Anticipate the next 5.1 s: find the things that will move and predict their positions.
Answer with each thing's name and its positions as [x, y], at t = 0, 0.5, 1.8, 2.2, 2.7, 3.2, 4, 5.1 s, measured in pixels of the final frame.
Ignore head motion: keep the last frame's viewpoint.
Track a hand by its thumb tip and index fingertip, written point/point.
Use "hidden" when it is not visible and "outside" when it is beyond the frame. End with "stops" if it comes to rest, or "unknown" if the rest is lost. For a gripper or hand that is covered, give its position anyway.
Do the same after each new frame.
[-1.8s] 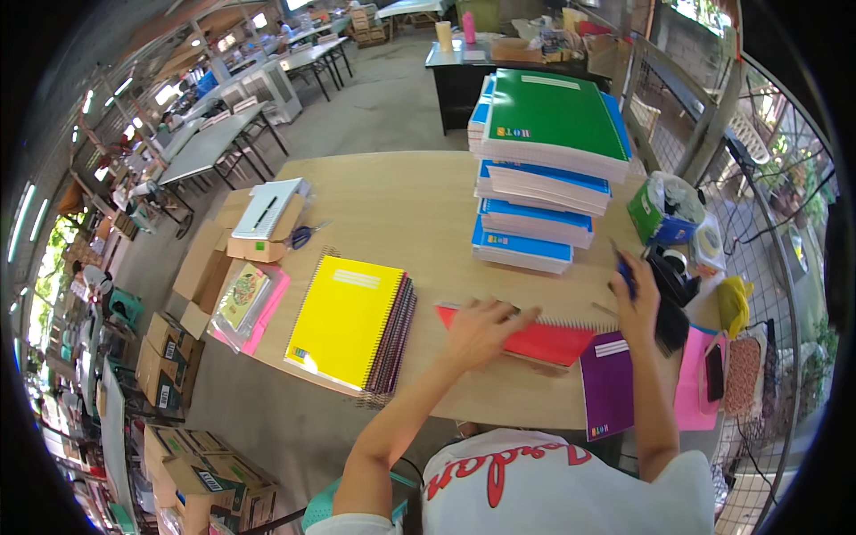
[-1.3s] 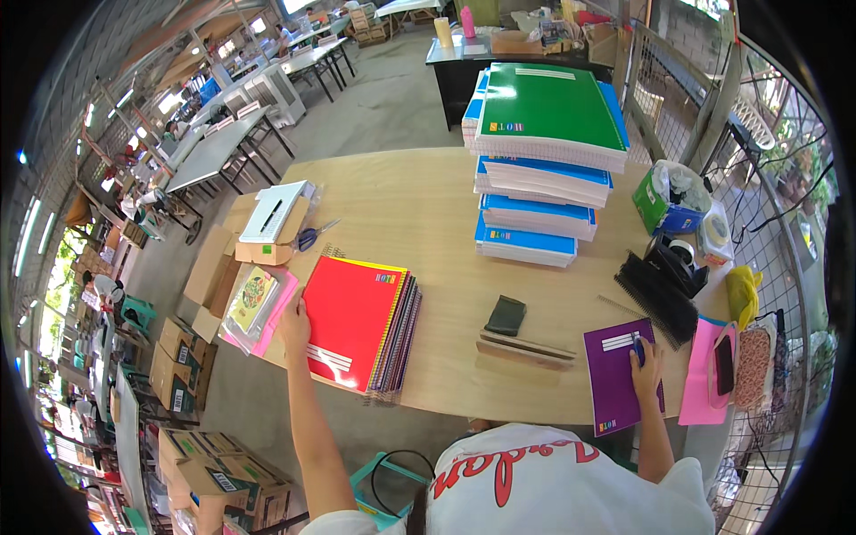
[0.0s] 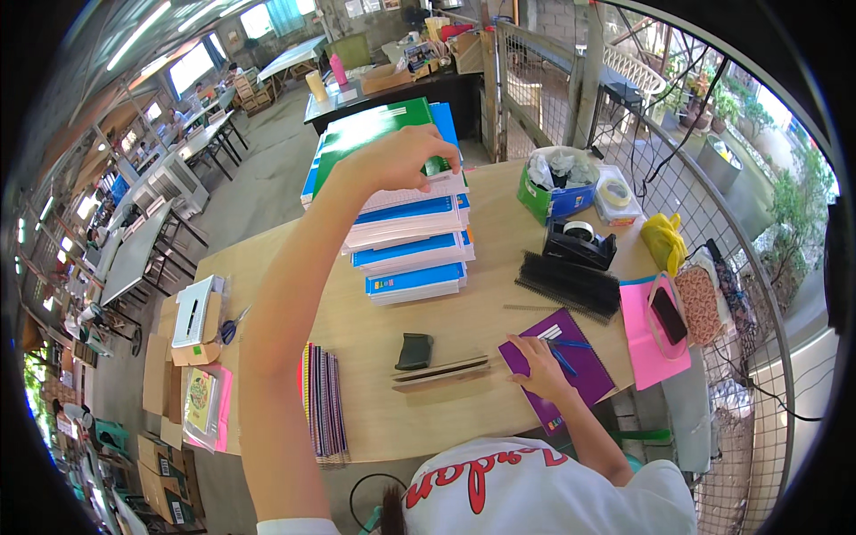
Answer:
green spiral notebook: [374, 136] [378, 136] [368, 141] [371, 153] [366, 108] [382, 361] [437, 370] [415, 376]
thin wire spiral coil: [531, 308] [531, 308] [531, 308] [531, 308] [531, 308] [531, 308] [531, 308] [507, 350]
left hand: [423, 190]/[452, 170] [422, 187]/[449, 168] [423, 173]/[438, 150] [391, 146]/[400, 114] [283, 97]/[257, 50] [348, 378]/[339, 367] [406, 403]/[384, 379] [478, 362]/[477, 360]
right hand: [512, 379]/[512, 337] [515, 367]/[515, 323] [425, 173]/[433, 163] [414, 180]/[446, 145] [404, 137]/[404, 119] [428, 340]/[426, 331] [472, 377]/[475, 358] [507, 351]/[500, 346]

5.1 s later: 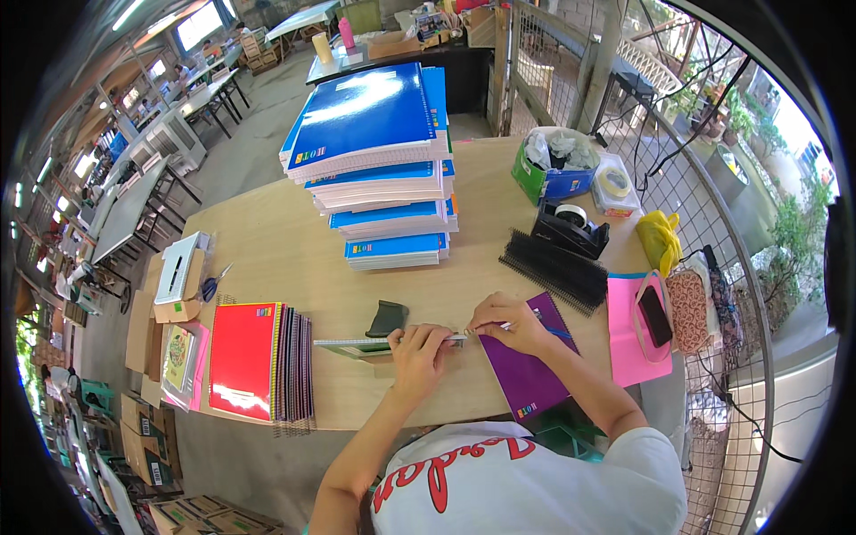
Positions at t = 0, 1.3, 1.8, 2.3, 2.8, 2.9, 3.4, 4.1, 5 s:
dark green rubber pad: [387, 318] [387, 318] [473, 320] [468, 314] [452, 330] [447, 311] [432, 328] [387, 320] [357, 313]
thin wire spiral coil: [479, 330] [439, 346] [443, 351] [445, 344] [436, 345] [433, 339] [414, 344] [407, 339] [400, 337]
left hand: [448, 339]/[447, 337] [466, 352]/[460, 345] [448, 358]/[441, 348] [442, 350]/[433, 340] [441, 351]/[422, 320] [442, 348]/[421, 317] [401, 348]/[382, 336] [397, 344]/[360, 323] [377, 348]/[333, 328]
right hand: [479, 331]/[472, 325] [410, 319]/[399, 300] [483, 329]/[457, 322] [481, 331]/[462, 325] [460, 325]/[445, 317] [454, 331]/[441, 322] [437, 328]/[422, 319] [405, 332]/[390, 328] [374, 328]/[368, 319]

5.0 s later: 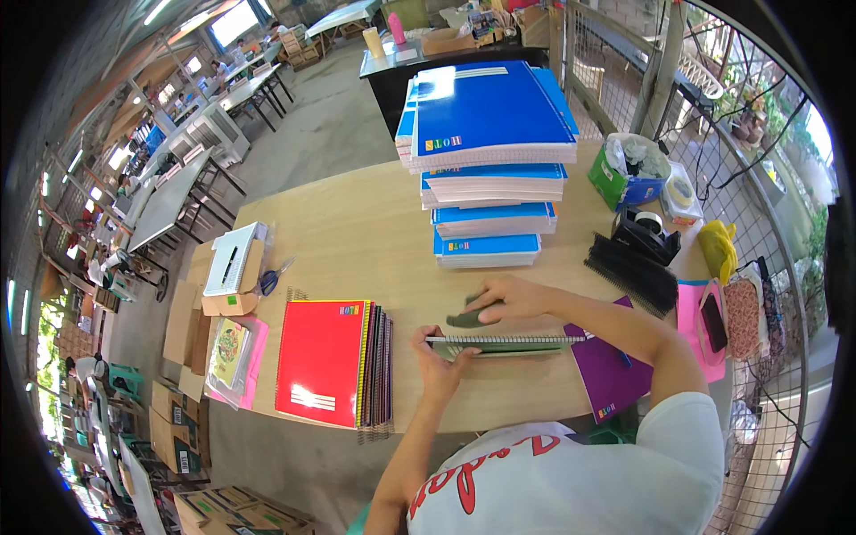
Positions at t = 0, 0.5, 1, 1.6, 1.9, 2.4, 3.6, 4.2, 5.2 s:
green spiral notebook: [498, 345] [495, 347] [495, 345] [505, 344] [504, 345] [503, 345] [458, 347] [320, 357] [316, 361]
dark blue spiral notebook: [488, 108] [488, 108] [488, 108] [488, 108] [488, 108] [488, 108] [488, 108] [488, 108] [510, 115]
blue-handled pliers: [623, 357] [623, 357] [613, 323] [565, 284] [430, 294] [424, 291] hidden [605, 334] [605, 334]
dark green rubber pad: [471, 314] [450, 332] [501, 301] stops
thin wire spiral coil: [506, 338] [501, 344] [496, 338] [502, 331] [502, 331] [502, 332] [473, 320] [360, 368] hidden
left hand: [475, 350]/[432, 329] [449, 345]/[413, 320] [432, 340]/[427, 334] [442, 336]/[432, 324] [446, 335]/[425, 314] [447, 334]/[419, 307] [440, 344]/[370, 324] [275, 358]/[268, 348] [513, 173]/[525, 156]
right hand: [482, 329]/[470, 320] [461, 313]/[455, 316] [587, 330]/[595, 306] [561, 294]/[557, 265] [443, 321]/[440, 320] [441, 330]/[440, 327] [497, 344]/[472, 295] [352, 300]/[351, 287] [559, 186]/[547, 177]

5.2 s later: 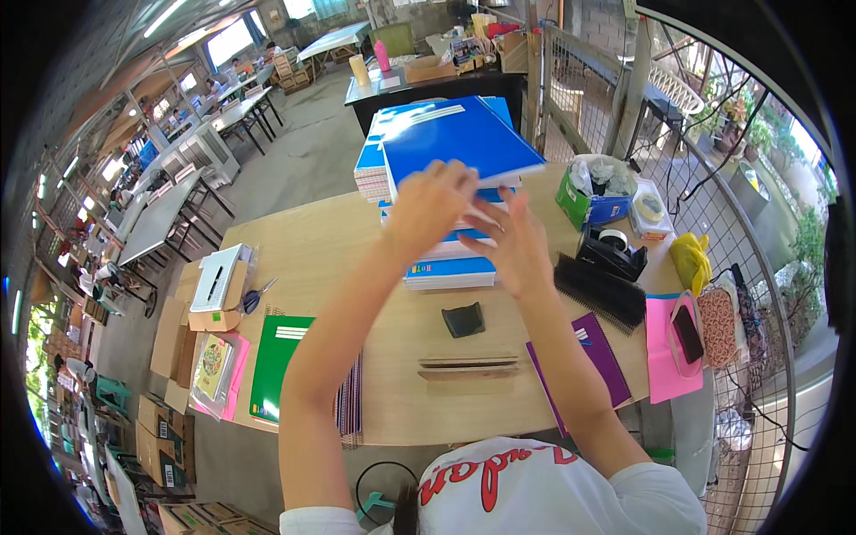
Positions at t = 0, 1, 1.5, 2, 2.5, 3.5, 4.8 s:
dark blue spiral notebook: [457, 144] [402, 348] [421, 324] [433, 320] [392, 353] [456, 360] [455, 359]
left hand: [456, 198]/[468, 182] [367, 363]/[359, 352] [376, 356]/[363, 331] [390, 354]/[353, 334] [372, 365]/[349, 343] [463, 379]/[449, 354] [512, 352]/[514, 346]
right hand: [497, 208]/[489, 201] [462, 352]/[465, 336] [484, 329]/[489, 318] [482, 330]/[487, 319] [445, 356]/[445, 346] [500, 374]/[503, 355] [542, 339]/[534, 331]

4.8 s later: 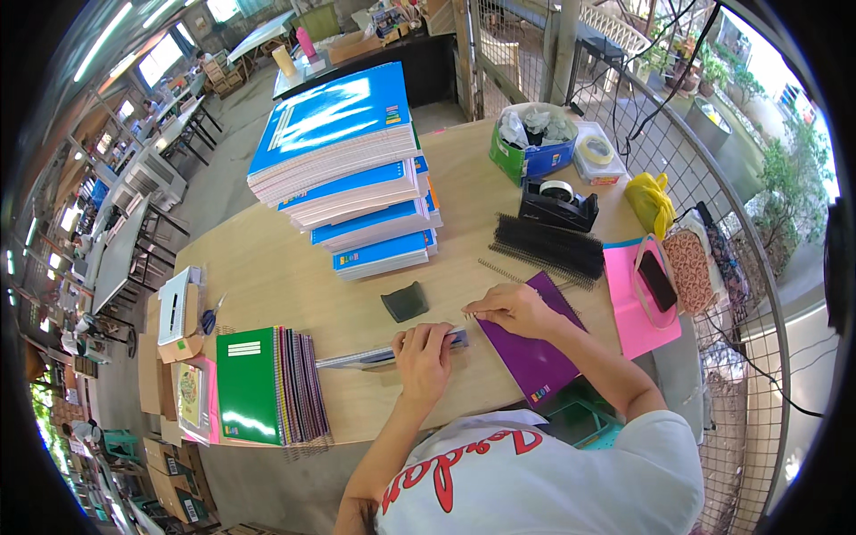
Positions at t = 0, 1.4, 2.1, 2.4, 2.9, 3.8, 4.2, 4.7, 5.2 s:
dark blue spiral notebook: [388, 353] [386, 354] [384, 360] [392, 360] [388, 358] [389, 358] [392, 359] [404, 366] [405, 358]
dark green rubber pad: [404, 301] [404, 301] [404, 301] [396, 304] [479, 332] [440, 338] [438, 344] [412, 339] [394, 326]
thin wire spiral coil: [479, 314] [471, 321] [451, 351] [464, 358] [451, 358] [441, 358] [426, 361] [427, 373] [412, 355]
left hand: [449, 336]/[448, 330] [452, 336]/[449, 329] [458, 354]/[457, 346] [476, 361]/[472, 352] [444, 365]/[437, 359] [439, 361]/[413, 335] [411, 362]/[389, 347] [377, 358]/[339, 350] [381, 359]/[344, 349]
right hand: [480, 316]/[469, 310] [477, 331]/[471, 322] [443, 309]/[441, 292] [399, 320]/[403, 285] [491, 342]/[468, 333] [458, 332]/[442, 328] [449, 336]/[430, 332] [428, 335]/[412, 335] [409, 335]/[402, 323]

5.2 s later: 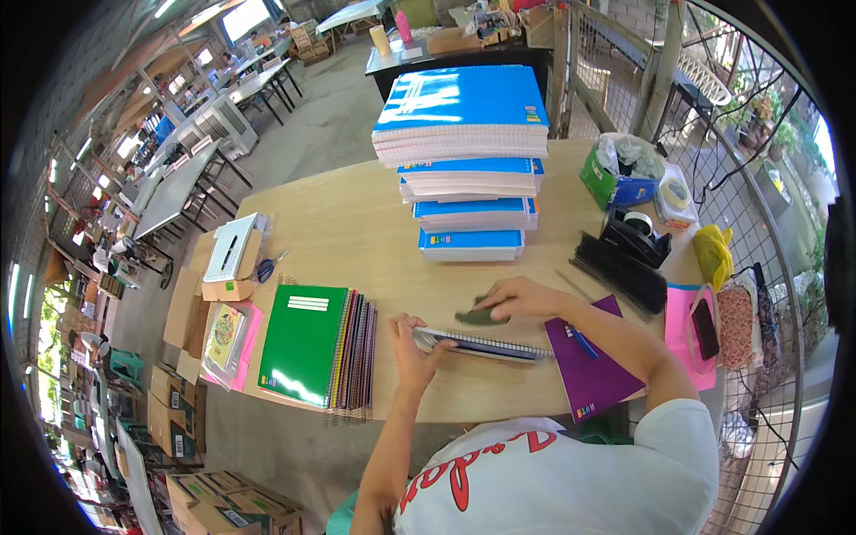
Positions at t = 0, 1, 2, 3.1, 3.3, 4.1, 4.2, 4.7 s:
dark blue spiral notebook: [479, 346] [470, 343] [474, 345] [481, 341] [479, 341] [485, 339] [450, 298] [307, 334]
purple spiral notebook: [594, 360] [594, 360] [594, 360] [594, 360] [594, 360] [595, 360] [595, 361] [593, 386]
blue-handled pliers: [583, 341] hidden [586, 333] [417, 314] [428, 304] [488, 294] stops
dark green rubber pad: [480, 313] [446, 310] [526, 321] stops
thin wire spiral coil: [487, 345] [478, 340] [477, 341] [484, 331] [482, 329] [494, 317] [432, 254] [348, 345]
left hand: [454, 343]/[421, 325] [447, 338]/[404, 313] [411, 330]/[406, 319] [424, 324]/[402, 297] [423, 326]/[395, 298] [448, 326]/[458, 314] [383, 297]/[387, 282] [257, 318]/[256, 317]
right hand: [490, 325]/[483, 313] [452, 312]/[449, 313] [580, 339]/[592, 322] [433, 323]/[437, 309] [437, 315]/[443, 297] [600, 352]/[630, 335] [607, 353]/[636, 335] [631, 357]/[630, 335]

